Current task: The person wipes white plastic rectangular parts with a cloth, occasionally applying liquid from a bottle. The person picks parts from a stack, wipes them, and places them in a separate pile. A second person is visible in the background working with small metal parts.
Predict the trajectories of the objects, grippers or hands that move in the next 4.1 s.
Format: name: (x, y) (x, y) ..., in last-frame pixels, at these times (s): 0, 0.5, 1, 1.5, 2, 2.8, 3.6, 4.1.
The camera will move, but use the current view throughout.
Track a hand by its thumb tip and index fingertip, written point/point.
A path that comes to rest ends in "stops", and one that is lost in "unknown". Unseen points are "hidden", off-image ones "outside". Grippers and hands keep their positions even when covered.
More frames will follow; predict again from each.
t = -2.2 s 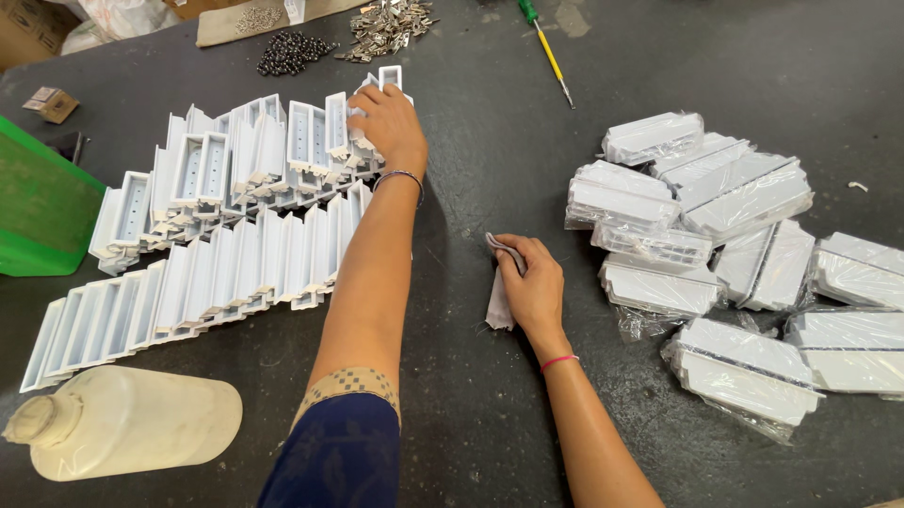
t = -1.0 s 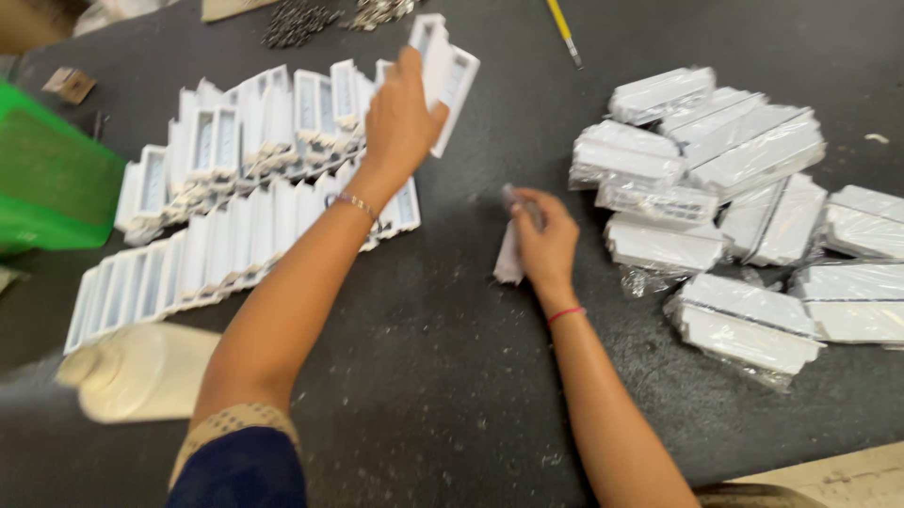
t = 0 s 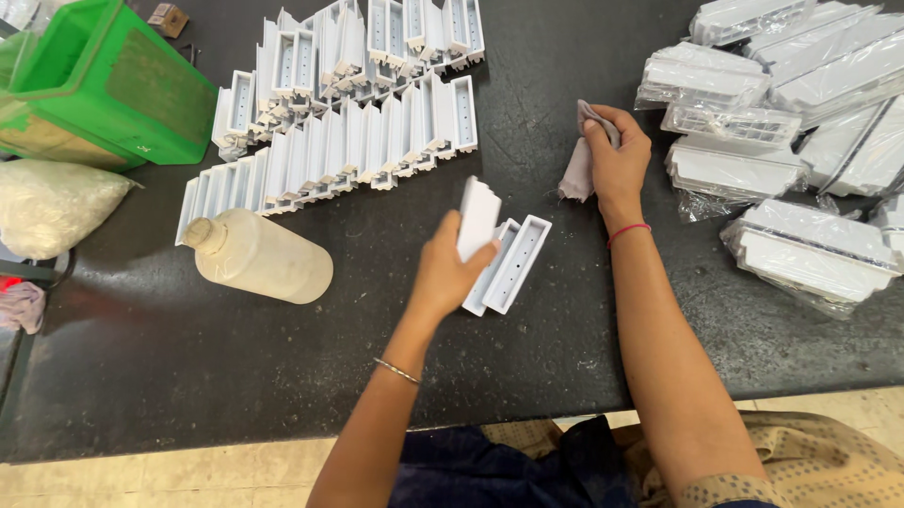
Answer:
grey wiping cloth: (582, 155) (579, 157) (579, 159) (578, 161) (578, 161) (572, 168) stops
white rectangular plastic part: (477, 222) (449, 238) (446, 246) stops
white rectangular plastic part: (492, 267) (492, 267) (489, 264) (473, 255) (470, 251) stops
white rectangular plastic part: (517, 264) (517, 264) (517, 264) (517, 264) (523, 261) (490, 267) stops
left hand: (495, 245)/(470, 235) (452, 263)/(440, 235) (478, 308)/(469, 301) (449, 294)/(458, 307) (521, 304)/(505, 275) (491, 126)/(475, 110) (464, 3)/outside (519, 7)/outside
right hand: (590, 122)/(589, 108) (587, 123)/(587, 111) (586, 124)/(586, 111) (585, 125)/(585, 112) (584, 126)/(584, 114) (577, 131)/(577, 117) stops

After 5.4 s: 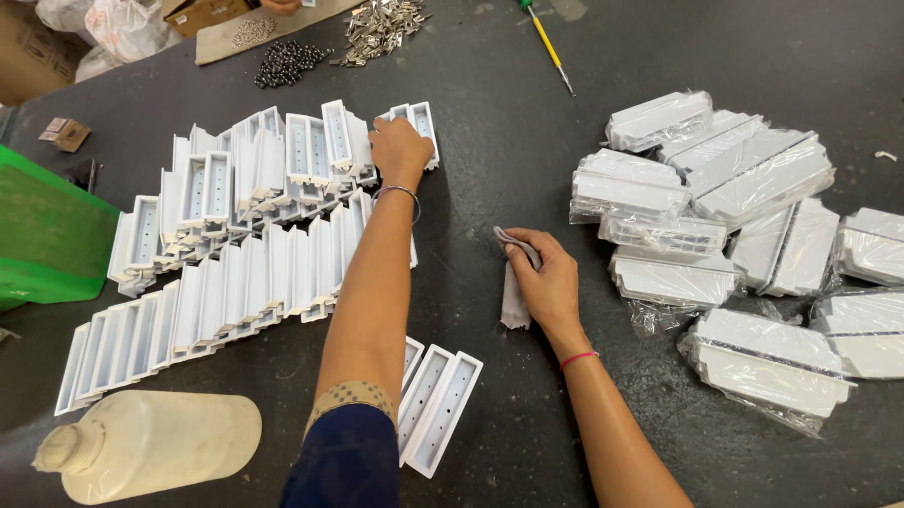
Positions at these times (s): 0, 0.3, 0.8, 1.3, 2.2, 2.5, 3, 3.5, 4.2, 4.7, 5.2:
grey wiping cloth: (514, 285) (518, 277) (562, 244) (547, 256) (532, 282) (532, 282) (532, 283) (531, 282) (552, 257) (545, 264) (545, 268)
bunch of three white plastic parts: (412, 133) (424, 139) (507, 224) (533, 424) (523, 445) stops
pair of white plastic parts: (307, 148) (307, 148) (307, 148) (307, 148) (302, 146) (308, 145) (300, 145) (283, 115) (502, 298) (500, 346) (500, 346)
left hand: (416, 142)/(405, 138) (428, 144)/(418, 140) (516, 238)/(498, 215) (549, 445)/(524, 404) (361, 131)/(310, 115) (326, 129)/(314, 126) (314, 140)/(316, 129) (285, 126)/(285, 105) (485, 304)/(491, 273) (495, 306)/(501, 278) (332, 135)/(322, 133)
right hand: (510, 245)/(509, 231) (518, 239)/(517, 225) (584, 203)/(588, 187) (556, 212)/(557, 195) (522, 244)/(520, 230) (521, 245)/(518, 232) (521, 246)/(517, 232) (520, 242)/(516, 229) (563, 212)/(565, 196) (549, 218)/(547, 202) (546, 225)/(545, 211)

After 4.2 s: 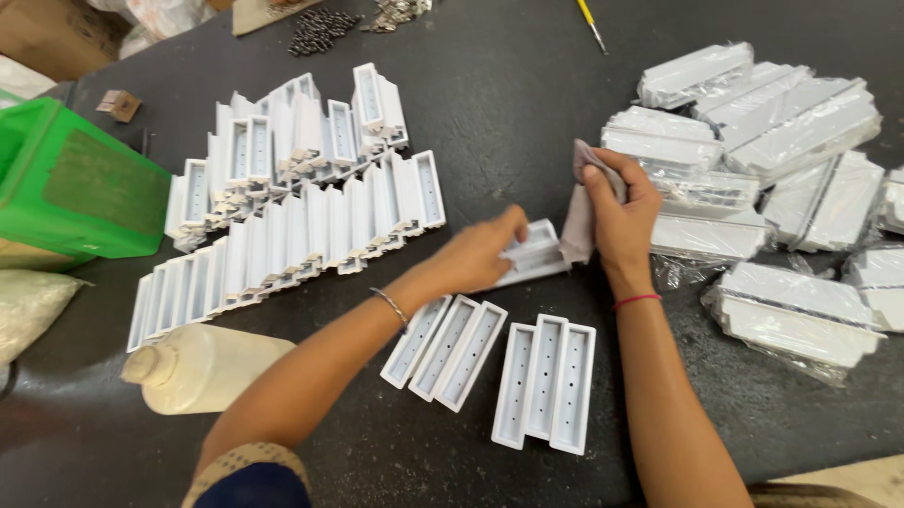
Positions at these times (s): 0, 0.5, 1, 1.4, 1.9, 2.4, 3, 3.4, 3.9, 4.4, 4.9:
grey wiping cloth: (579, 214) (572, 222) (572, 227) (567, 230) (567, 228) (564, 229) (572, 220) (586, 205) (572, 213) (574, 214) (581, 219)
pair of white plastic parts: (528, 254) (524, 299) stops
white rectangular plastic part: (367, 95) (367, 95) (368, 92) (406, 79) (482, 127) (482, 127) (497, 139) (525, 218) (517, 238) (497, 246) (497, 246)
white rectangular plastic part: hidden hidden (393, 114) (406, 108) (422, 100) (439, 91) (485, 118) (509, 240) (507, 261) (485, 271) (485, 271)
left hand: (511, 262)/(517, 231) (521, 262)/(527, 235) (363, 101)/(354, 100) (400, 90)/(389, 91) (407, 91)/(386, 74) (437, 114)/(433, 109) (479, 147)/(477, 141) (493, 229)/(504, 222) (489, 254)/(499, 243) (404, 280)/(402, 265) (421, 286)/(423, 280)
right hand: (591, 169)/(594, 154) (577, 176)/(575, 161) (574, 184)/(573, 170) (569, 188)/(568, 173) (568, 187)/(567, 174) (567, 187)/(564, 174) (576, 179)/(575, 164) (598, 163)/(601, 147) (577, 172)/(578, 156) (578, 174)/(578, 158) (579, 178)/(580, 164)

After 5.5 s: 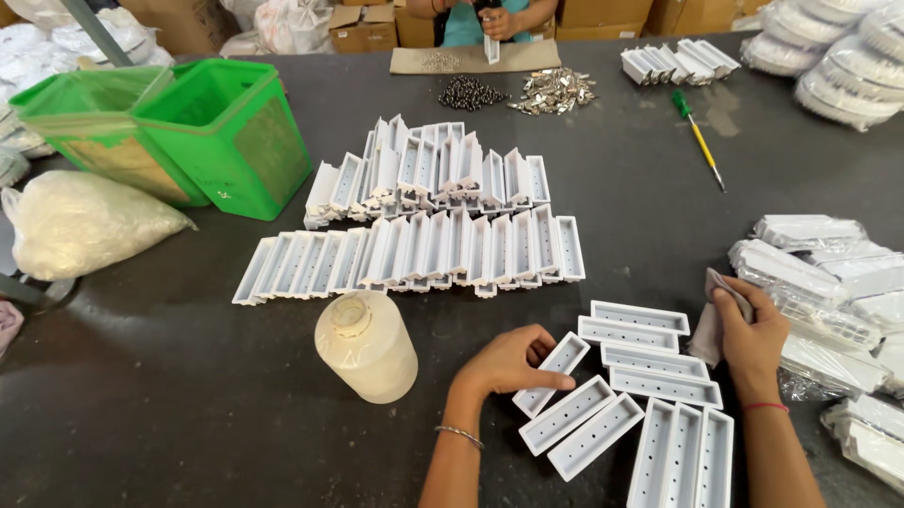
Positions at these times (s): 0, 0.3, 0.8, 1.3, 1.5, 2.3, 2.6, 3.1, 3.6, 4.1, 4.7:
grey wiping cloth: (709, 325) (706, 324) (715, 322) (723, 320) (719, 321) (703, 255) (705, 262) (742, 268) (830, 362) hidden hidden
white rectangular plastic part: (551, 374) (551, 372) (527, 359) (505, 313) (504, 313) (515, 328) (513, 328) (497, 329) (512, 328) (511, 332) (523, 335)
slim plastic-wrapped pack of parts: hidden hidden hidden hidden hidden (827, 318) (825, 320) (854, 316) hidden hidden hidden
plastic-wrapped pack of white parts: (867, 437) (867, 437) (867, 437) (867, 437) (867, 437) (867, 437) (867, 437) (867, 437) (867, 437) outside outside
plastic-wrapped pack of white parts: (787, 275) (787, 275) (787, 275) (787, 275) (787, 275) (787, 275) (782, 271) (806, 271) (860, 268) stops
left hand: (567, 385)/(551, 355) (566, 384)/(555, 354) (540, 362)/(522, 340) (519, 298)/(514, 282) (513, 293)/(519, 281) (499, 297)/(516, 297) (500, 293)/(520, 297) (483, 293)/(504, 298) (499, 293)/(518, 298) (495, 299)/(514, 300) (514, 304)/(535, 303)
right hand: (719, 293)/(724, 281) (717, 294)/(721, 283) (731, 290)/(737, 279) (741, 290)/(746, 281) (733, 292)/(736, 283) (708, 270)/(709, 256) (714, 277)/(707, 263) (751, 286)/(747, 271) (850, 304)/(840, 289) outside outside

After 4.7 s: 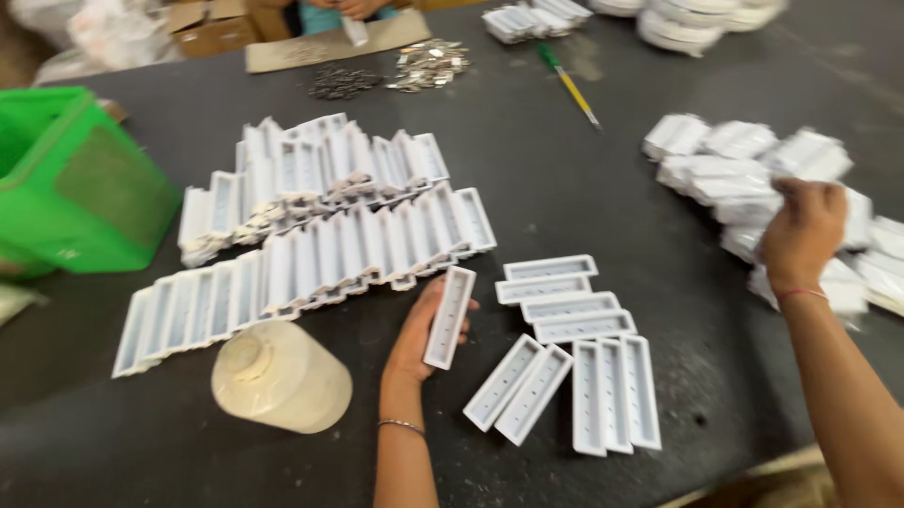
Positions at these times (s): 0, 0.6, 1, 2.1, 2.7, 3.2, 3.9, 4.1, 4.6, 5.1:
grey wiping cloth: hidden (658, 183) (673, 176) (490, 326) (442, 364) (408, 349) (373, 333) (394, 338) (384, 343) (368, 350)
translucent plastic bottle: (282, 375) (282, 375) (282, 375) (282, 375) (282, 375) (285, 379) (295, 368) (326, 308) (241, 397) (240, 401)
white rectangular plastic part: (449, 317) (466, 329) (468, 322) (475, 293) (468, 312) (493, 278) (498, 284) (493, 285) (486, 291) (468, 293)
left hand: (437, 288)/(458, 281) (464, 297)/(479, 291) (446, 287)/(477, 282) (449, 268)/(465, 253) (440, 266)/(453, 254) (464, 264)/(476, 254) (477, 260)/(491, 249) (475, 275)/(485, 264) (460, 264)/(474, 258) (400, 297)/(428, 274)
right hand: (788, 205)/(772, 195) (656, 141)/(657, 145) (664, 146)/(663, 136) (485, 290)/(457, 276) (417, 323)/(406, 308) (259, 375)/(258, 339) (336, 282)/(336, 280) (397, 270)/(375, 272) (227, 379)/(231, 352) (348, 324)/(315, 310)

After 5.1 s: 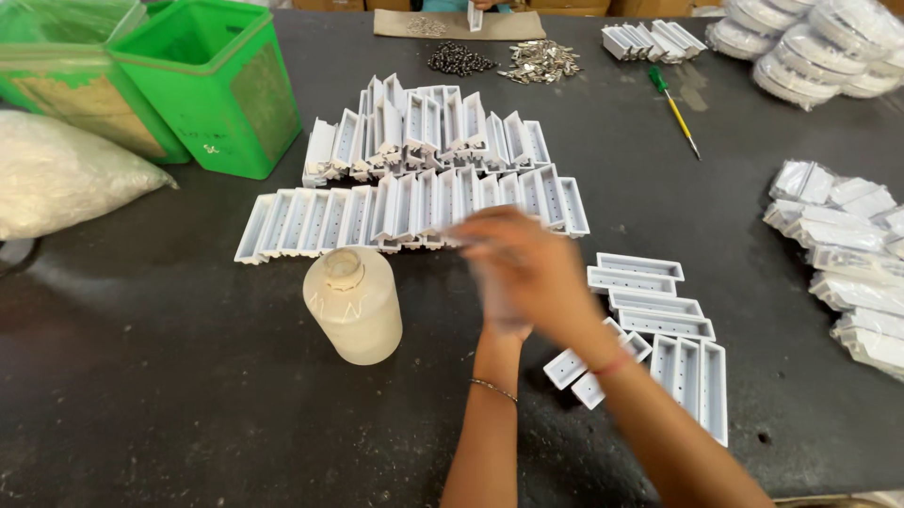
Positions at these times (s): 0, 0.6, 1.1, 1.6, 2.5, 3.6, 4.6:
grey wiping cloth: (494, 282) (561, 341) (557, 347) (561, 329) stops
white rectangular plastic part: (549, 273) (529, 269) (527, 271) (531, 271) (535, 272) (516, 266) (521, 266)
left hand: (487, 260)/(517, 247) (510, 237)/(525, 227) (508, 239)/(526, 227) (510, 238)/(528, 228) (515, 237)/(534, 228) (498, 236)/(521, 246) (502, 239)/(522, 240)
right hand: (480, 255)/(459, 234) (559, 306)/(540, 282) (559, 307)/(537, 286) (558, 296)/(544, 280) (556, 288)/(551, 270) (551, 298)/(531, 273) (557, 294)/(536, 272)

